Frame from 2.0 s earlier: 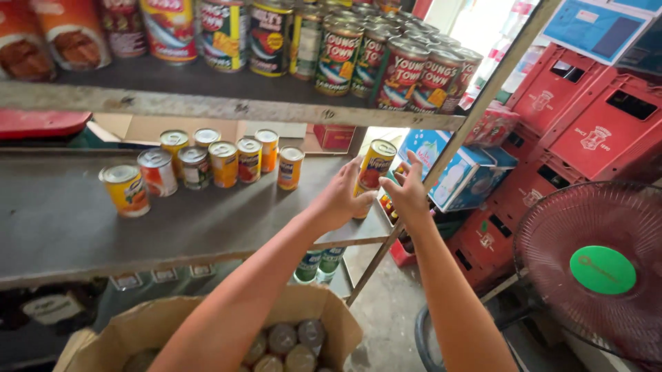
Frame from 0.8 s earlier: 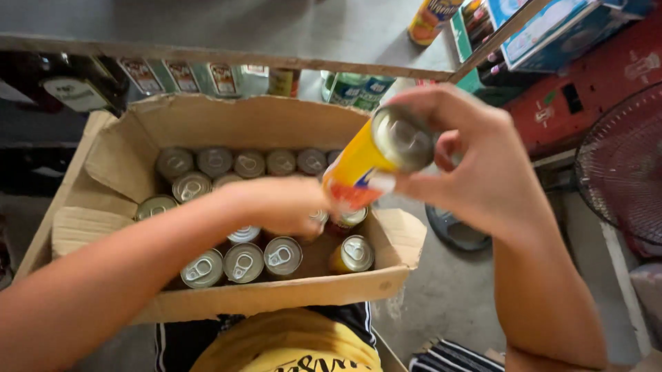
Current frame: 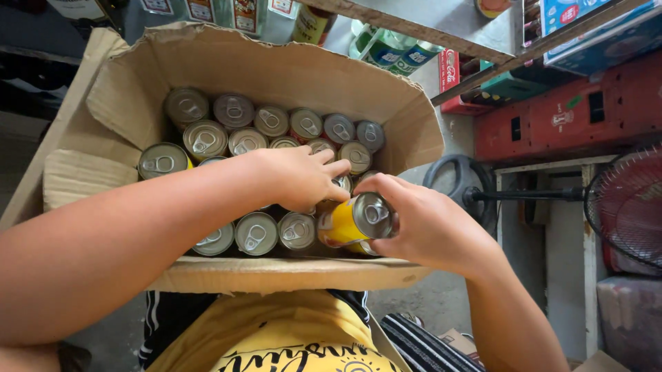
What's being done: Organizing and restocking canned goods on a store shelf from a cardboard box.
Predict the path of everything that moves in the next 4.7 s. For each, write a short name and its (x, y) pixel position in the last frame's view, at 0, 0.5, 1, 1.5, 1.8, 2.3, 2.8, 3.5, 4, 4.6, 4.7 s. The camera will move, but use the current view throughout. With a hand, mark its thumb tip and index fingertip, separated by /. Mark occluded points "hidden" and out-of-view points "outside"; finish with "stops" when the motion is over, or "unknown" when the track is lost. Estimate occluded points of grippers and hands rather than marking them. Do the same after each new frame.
yellow can with red picture: (358, 219) (346, 222) (341, 227) stops
yellow Argentina meat loaf can: (493, 6) (493, 6) (493, 6) (493, 6) outside (493, 13) (390, 155) (346, 225) (339, 217) (345, 227) (349, 230)
left hand: (307, 209)/(346, 204) (325, 230)/(369, 174) (368, 190)/(402, 130) (501, 56)/outside (511, 41)/outside (491, 56)/outside (374, 171)/(403, 112) (320, 206)/(334, 187) (310, 205)/(347, 175) (331, 228)/(374, 187) (334, 232)/(374, 191)
right hand: (375, 246)/(360, 192) (356, 248)/(355, 199) (442, 114)/(452, 94) outside outside (526, 2)/outside (412, 193)/(436, 138) (358, 238)/(348, 240) (350, 241)/(329, 224) (392, 198)/(384, 193) (381, 213)/(384, 203)

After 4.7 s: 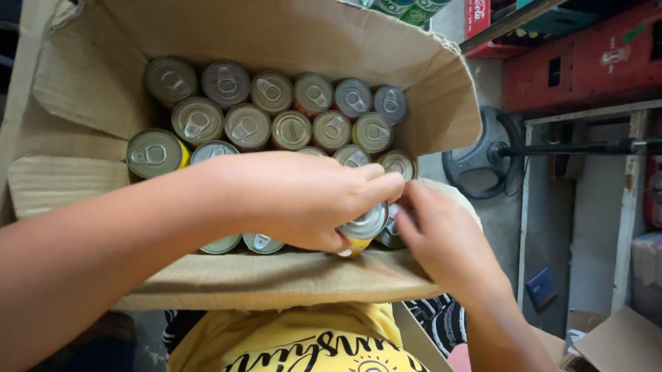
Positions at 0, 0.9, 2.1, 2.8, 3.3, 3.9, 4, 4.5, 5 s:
yellow Argentina meat loaf can: (361, 225) (397, 245) (415, 185) (402, 228) (407, 221) (499, 179) (498, 181) (482, 180) (476, 182)
left hand: (340, 248)/(386, 199) (367, 267)/(443, 236) (335, 221)/(352, 213) (318, 232)/(365, 242) (321, 230)/(365, 240) (381, 242)/(425, 227) (389, 237)/(419, 220) (375, 175)/(379, 166) (379, 203)/(393, 159)
right hand: (396, 211)/(401, 198) (409, 224)/(409, 196) (409, 213)/(432, 163) (407, 246)/(418, 171) (424, 220)/(437, 185) (522, 207)/(585, 182) (525, 207)/(584, 186) (503, 202)/(565, 175) (497, 204)/(558, 180)

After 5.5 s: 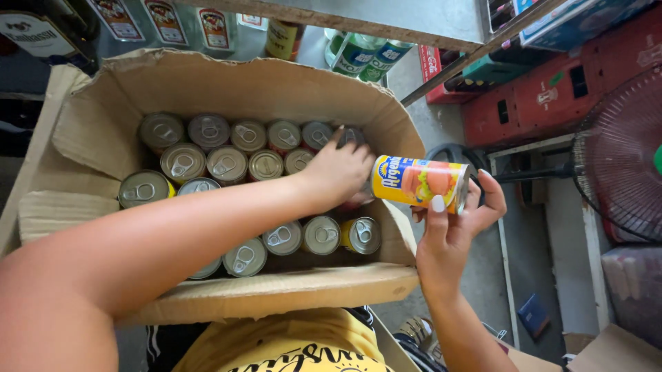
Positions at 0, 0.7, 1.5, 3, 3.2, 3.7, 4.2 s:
yellow Argentina meat loaf can: (420, 184) (432, 188) (354, 231) (371, 248) (394, 196) (347, 230) (281, 218)
left hand: (363, 199)/(366, 160) (344, 244)/(368, 222) (334, 228)/(356, 196) (296, 80)/(301, 50) (323, 76)/(333, 35) (279, 51)/(318, 32) (228, 10)/outside
right hand: (436, 197)/(481, 175) (450, 205)/(497, 192) (359, 251)/(352, 195) (371, 242)/(384, 211) (402, 202)/(422, 154) (333, 236)/(338, 202) (304, 246)/(279, 197)

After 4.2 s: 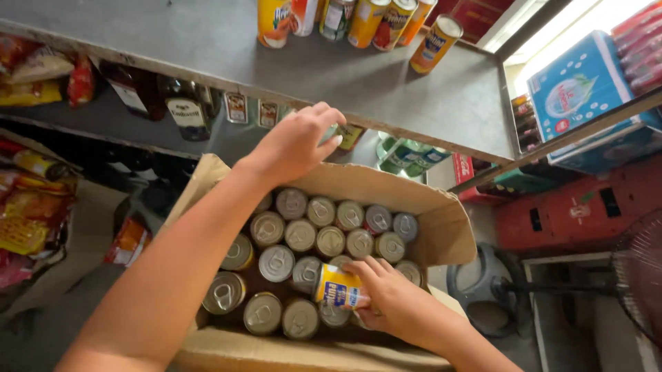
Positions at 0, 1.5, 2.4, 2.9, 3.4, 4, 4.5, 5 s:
yellow Argentina meat loaf can: (342, 287) (346, 229) stops
yellow-orange Argentina can with white band: (274, 21) (262, 15) (342, 68) (340, 258) (327, 278) (291, 250) stops
orange Argentina can: (435, 44) (435, 44) (435, 44) (435, 44) (435, 44) (435, 44) (422, 53) (423, 61)
left hand: (336, 141)/(339, 124) (266, 51)/(252, 0) (337, 86)/(338, 46) (336, 286)/(340, 236) (334, 302)/(340, 254) (376, 69)/(377, 24) (405, 60)/(419, 11) (405, 84)/(415, 45)
right hand: (357, 315)/(344, 270) (277, 58)/(268, 2) (343, 91)/(347, 56) (355, 279)/(356, 238) (352, 289)/(345, 259) (418, 93)/(433, 60) (408, 67)/(432, 25) (422, 66)/(442, 39)

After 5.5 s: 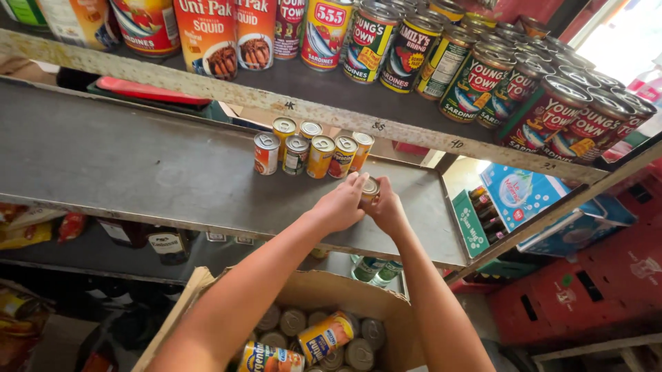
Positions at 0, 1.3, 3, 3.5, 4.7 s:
orange Argentina can: (368, 193) (325, 348) hidden hidden hidden
left hand: (359, 212)/(363, 172) (322, 354)/(319, 301) (304, 356)/(300, 348) (315, 251)/(318, 230) (317, 193)/(315, 158)
right hand: (358, 199)/(375, 184) (319, 337)/(321, 311) unknown

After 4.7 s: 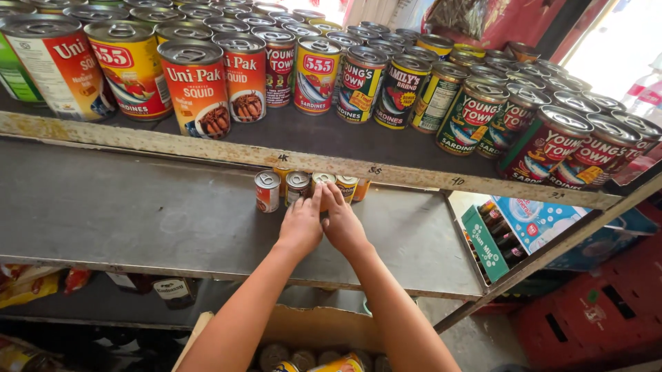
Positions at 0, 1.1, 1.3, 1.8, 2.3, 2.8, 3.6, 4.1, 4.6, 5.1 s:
golden yellow pull-tab can: (323, 191) (336, 264) (323, 335) outside outside outside (339, 371) stops
left hand: (320, 221)/(317, 186) (338, 286)/(340, 240) (343, 355)/(336, 307) outside outside outside (324, 331)/(325, 312) (328, 217)/(334, 195) (338, 205)/(345, 183) (342, 206)/(349, 189)
right hand: (325, 220)/(323, 184) (333, 262)/(346, 241) (333, 336)/(342, 303) outside outside outside (347, 367)/(347, 340) (364, 214)/(363, 182) (340, 200)/(348, 178) (342, 194)/(342, 188)

